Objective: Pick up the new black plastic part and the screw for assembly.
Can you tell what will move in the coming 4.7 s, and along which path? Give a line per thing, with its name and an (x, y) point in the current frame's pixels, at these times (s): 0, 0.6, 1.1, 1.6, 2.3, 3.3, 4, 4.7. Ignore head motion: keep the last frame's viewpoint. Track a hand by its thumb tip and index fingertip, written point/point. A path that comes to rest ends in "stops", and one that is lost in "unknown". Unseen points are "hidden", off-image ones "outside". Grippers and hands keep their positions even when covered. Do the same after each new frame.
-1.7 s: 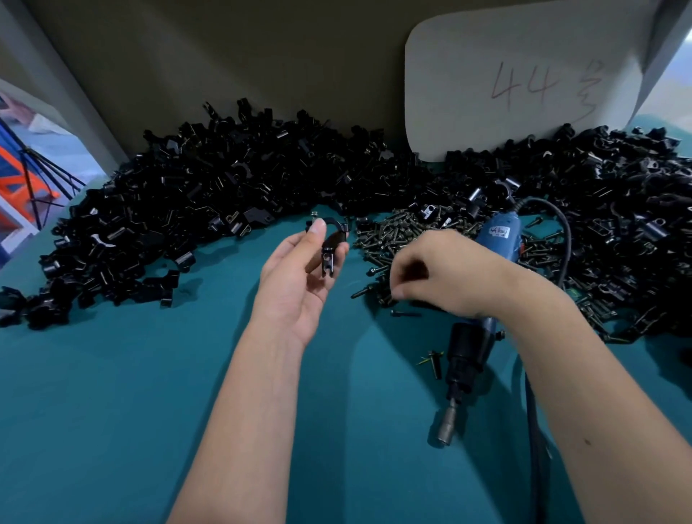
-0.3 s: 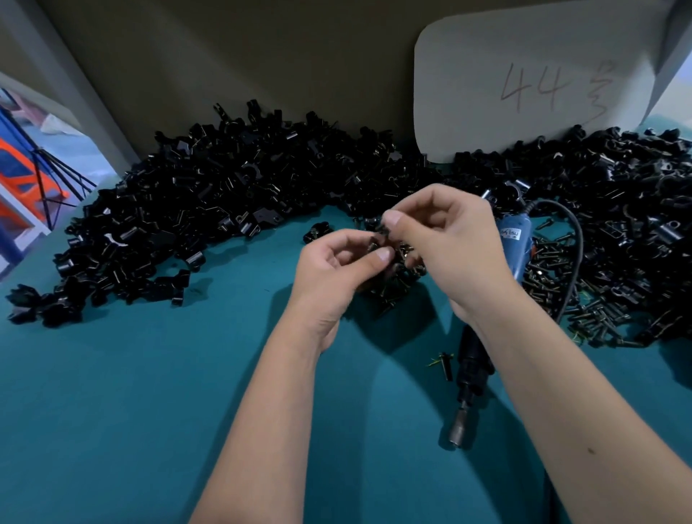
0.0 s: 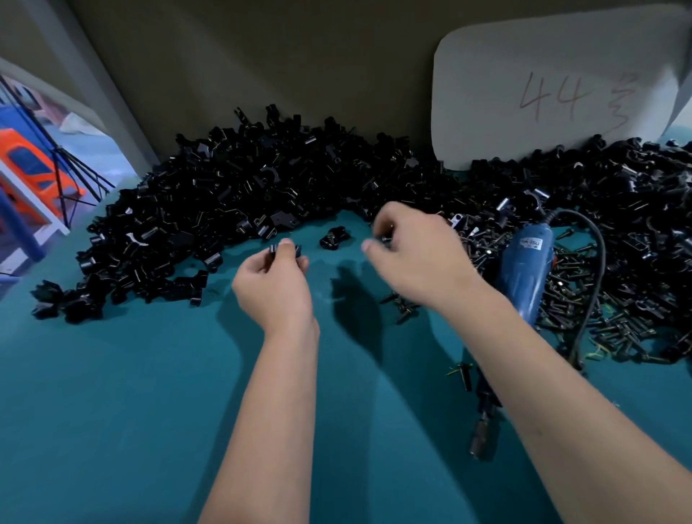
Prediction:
black ring clamp bracket: (284, 253) (322, 248) (336, 260) (361, 256) (412, 255) (392, 244) (384, 247) (384, 262)
small black clamp piece: (335, 238) (378, 264) (435, 327) (431, 291) (434, 250) (400, 241) (389, 243) (386, 259)
left hand: (285, 243)/(283, 250) (319, 240)/(323, 242) (332, 245)/(334, 249) (359, 242)/(363, 241) (428, 274)/(411, 255) (402, 252)/(396, 236) (407, 261)/(392, 241) (402, 268)/(381, 237)
right hand: (372, 240)/(374, 234) (347, 237)/(360, 257) (401, 262)/(416, 276) (400, 290)/(427, 273) (443, 257)/(437, 241) (410, 238)/(405, 236) (411, 248)/(401, 237) (456, 260)/(415, 239)

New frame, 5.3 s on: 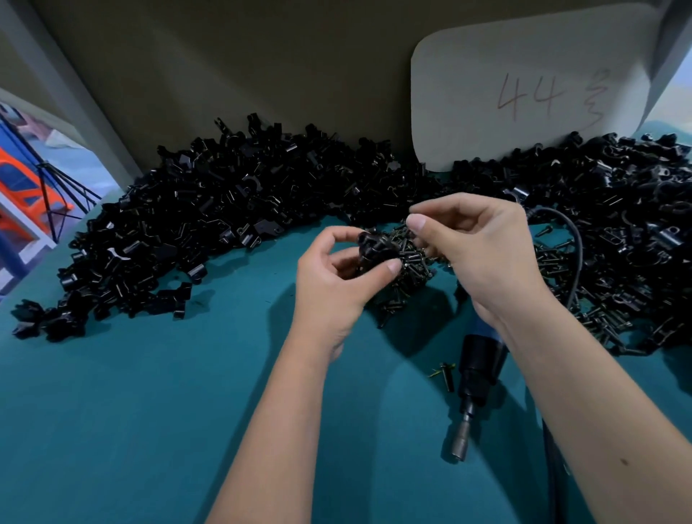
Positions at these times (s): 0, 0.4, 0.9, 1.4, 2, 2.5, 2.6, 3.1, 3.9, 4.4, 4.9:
blue electric screwdriver: (488, 334) (488, 334) (488, 334) (488, 334) (488, 334) (488, 334) (488, 334) (488, 334) (488, 334) (486, 327) (476, 301)
black ring clamp bracket: (376, 253) (372, 245) (374, 251) (377, 266) (371, 273) (366, 267) (366, 269) (367, 267) (381, 274) (383, 267) (355, 275)
small black clamp piece: (378, 248) (375, 241) (380, 245) (382, 258) (374, 268) (370, 260) (370, 261) (368, 265) (381, 272) (383, 265) (351, 267)
dark metal screw: (412, 231) (404, 230) (396, 233) hidden hidden (377, 241) (372, 237) (366, 251) (374, 252) (370, 256) (366, 259)
left hand: (397, 265)/(370, 243) (391, 257)/(379, 239) (391, 254)/(398, 244) (379, 236)/(407, 241) (370, 238)/(406, 247) (361, 236)/(387, 244) (363, 234)/(383, 244) (392, 263)/(376, 260) (410, 277)/(386, 261) (410, 254)/(398, 263) (349, 248)/(361, 263)
right hand: (409, 221)/(412, 215) (405, 222)/(408, 211) (401, 222)/(394, 230) (380, 236)/(397, 248) (370, 247)/(396, 254) (385, 236)/(370, 237) (380, 237)/(371, 243) (376, 252)/(368, 252) (382, 245)/(404, 274) (471, 230)/(531, 241) (442, 259)/(506, 217)

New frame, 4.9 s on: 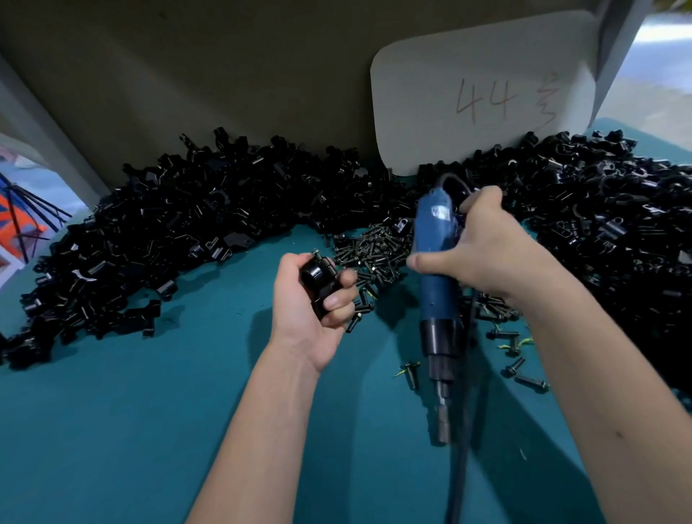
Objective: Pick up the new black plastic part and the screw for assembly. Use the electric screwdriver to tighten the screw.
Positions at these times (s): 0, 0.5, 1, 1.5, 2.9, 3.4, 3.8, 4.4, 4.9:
blue electric screwdriver: (438, 299) (448, 214) (497, 209) (497, 222) (498, 222) (496, 215) (493, 206) (498, 228) (502, 195)
black ring clamp bracket: (320, 282) (312, 276) (320, 282) (334, 288) (339, 291) (339, 291) (337, 290) (333, 287) (304, 280)
small black clamp piece: (316, 274) (314, 271) (316, 273) hidden hidden hidden hidden (332, 283) (304, 277)
left hand: (313, 256)/(325, 269) (310, 254)/(304, 268) (341, 269)/(324, 284) (354, 283)/(325, 296) (359, 288)/(340, 300) (359, 288)/(333, 301) (358, 286)/(331, 298) (350, 275)/(325, 302) (328, 273)/(305, 299)
right hand: (403, 261)/(461, 218) (458, 157)/(457, 179) (498, 138)/(513, 163) (502, 161)/(523, 180) (488, 184)/(509, 188) (484, 180)/(508, 185) (483, 151)/(502, 160) (491, 184)/(509, 193) (494, 129)/(514, 144)

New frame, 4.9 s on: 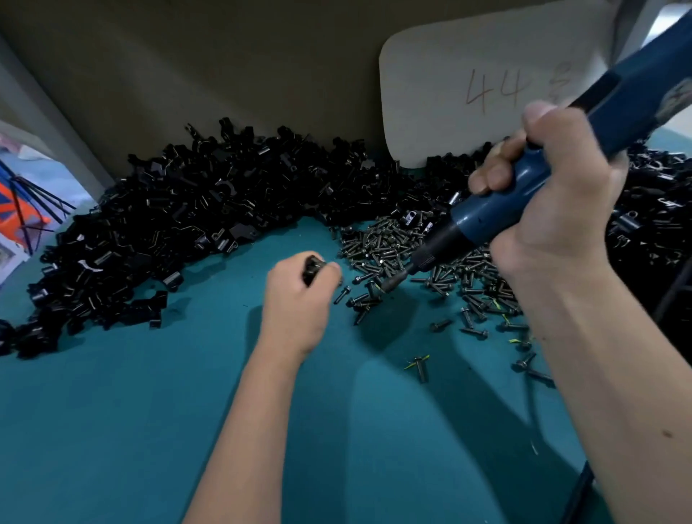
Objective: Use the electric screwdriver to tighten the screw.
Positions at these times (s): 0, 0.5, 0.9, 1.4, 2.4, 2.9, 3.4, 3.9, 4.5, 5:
blue electric screwdriver: (519, 186) (514, 224) (516, 225) (512, 223) (504, 230) (502, 229) (513, 226) (520, 206) (432, 267) (399, 285)
black ring clamp bracket: (313, 272) (342, 282) (352, 281) (350, 283) (348, 283) (347, 282) (353, 277) (357, 276) (315, 276) (354, 247)
small black clamp piece: (313, 269) (342, 278) (352, 278) (350, 281) (348, 280) (347, 280) (353, 275) (357, 274) (310, 268) (353, 240)
left hand: (336, 265)/(313, 292) (359, 284)/(335, 294) (371, 284)/(342, 294) (381, 282)/(347, 288) (358, 289)/(339, 290) (357, 288)/(339, 290) (369, 264)/(343, 280) (378, 278)/(348, 288) (311, 249)/(315, 270) (329, 210)/(342, 238)
right hand: (513, 117)/(535, 132) (519, 168)/(537, 185) (517, 175)/(533, 189) (516, 172)/(531, 188) (501, 188)/(515, 202) (503, 192)/(513, 203) (516, 182)/(531, 197) (545, 135)/(544, 164) (417, 236)/(440, 210) (400, 204)/(409, 191)

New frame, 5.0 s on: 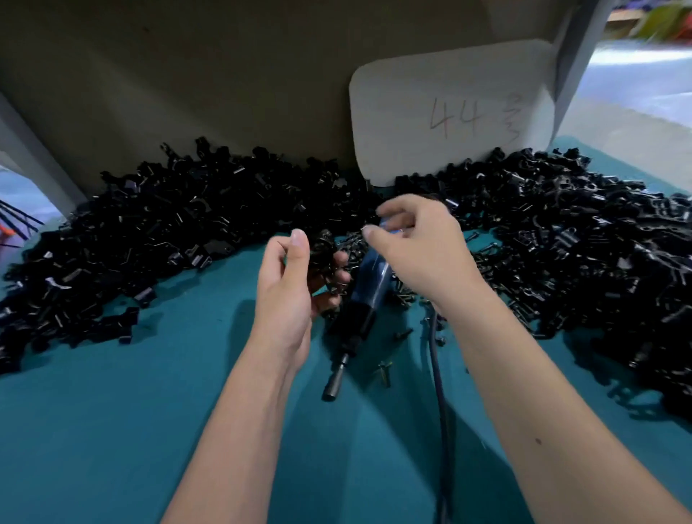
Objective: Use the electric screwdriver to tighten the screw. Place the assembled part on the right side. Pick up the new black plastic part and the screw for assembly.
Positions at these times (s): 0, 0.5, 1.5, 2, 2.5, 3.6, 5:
black ring clamp bracket: (321, 263) (609, 235) hidden hidden hidden hidden hidden
small black clamp piece: (320, 256) (610, 234) hidden hidden hidden hidden hidden
black clamp bracket with threaded boss: hidden hidden hidden (549, 200) (402, 209) (335, 229) (353, 248)
curved black clamp piece: hidden hidden hidden hidden hidden (239, 255) (338, 270)
left hand: (297, 228)/(309, 254) (554, 199)/(576, 221) (464, 242)/(475, 238) (447, 240)/(458, 238) (343, 241)/(353, 244) (248, 245)/(241, 244) (338, 258)/(340, 260)
right hand: (364, 222)/(372, 210) (612, 206)/(629, 219) (523, 248)/(506, 248) (564, 186)/(557, 192) (394, 216)/(396, 215) (326, 238)/(320, 228) (358, 224)/(373, 249)

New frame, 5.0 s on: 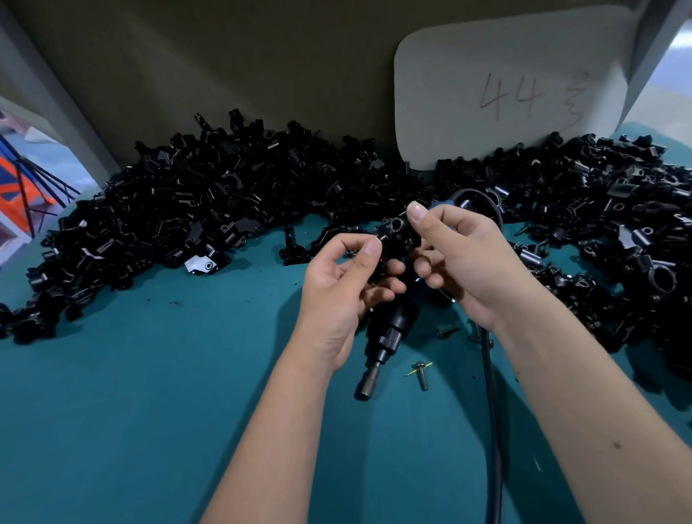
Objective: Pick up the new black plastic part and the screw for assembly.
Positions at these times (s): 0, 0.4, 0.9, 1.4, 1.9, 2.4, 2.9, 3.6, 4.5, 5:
black clamp bracket with threaded boss: (399, 233) (394, 238) (390, 245) (368, 251) (320, 244) (368, 251) (351, 251) (297, 253) (353, 253) (352, 255)
curved black clamp piece: (381, 257) (386, 254) (383, 258) (366, 261) (321, 254) (368, 258) (352, 259) (299, 260) (352, 262) (350, 264)
dark metal screw: (422, 376) (422, 376) (422, 376) (422, 376) (440, 351) (377, 237) (354, 238) hidden hidden hidden
dark metal screw: hidden hidden hidden hidden hidden hidden hidden (368, 312) (385, 230) (384, 224)
left hand: (382, 244)/(382, 247) (379, 251)/(386, 233) (382, 253)/(378, 235) (371, 247)/(364, 236) (321, 236)/(315, 231) (367, 254)/(358, 240) (349, 255)/(345, 243) (308, 240)/(296, 244) (363, 252)/(365, 240) (360, 250)/(360, 241)
right hand: (406, 207)/(421, 236) (401, 203)/(421, 244) (390, 208)/(418, 255) (413, 278)/(448, 303) (422, 339)/(441, 346) (376, 223)/(382, 234) (362, 232)/(358, 238) (366, 306)/(376, 304) (394, 219)/(382, 214) (396, 217)/(384, 205)

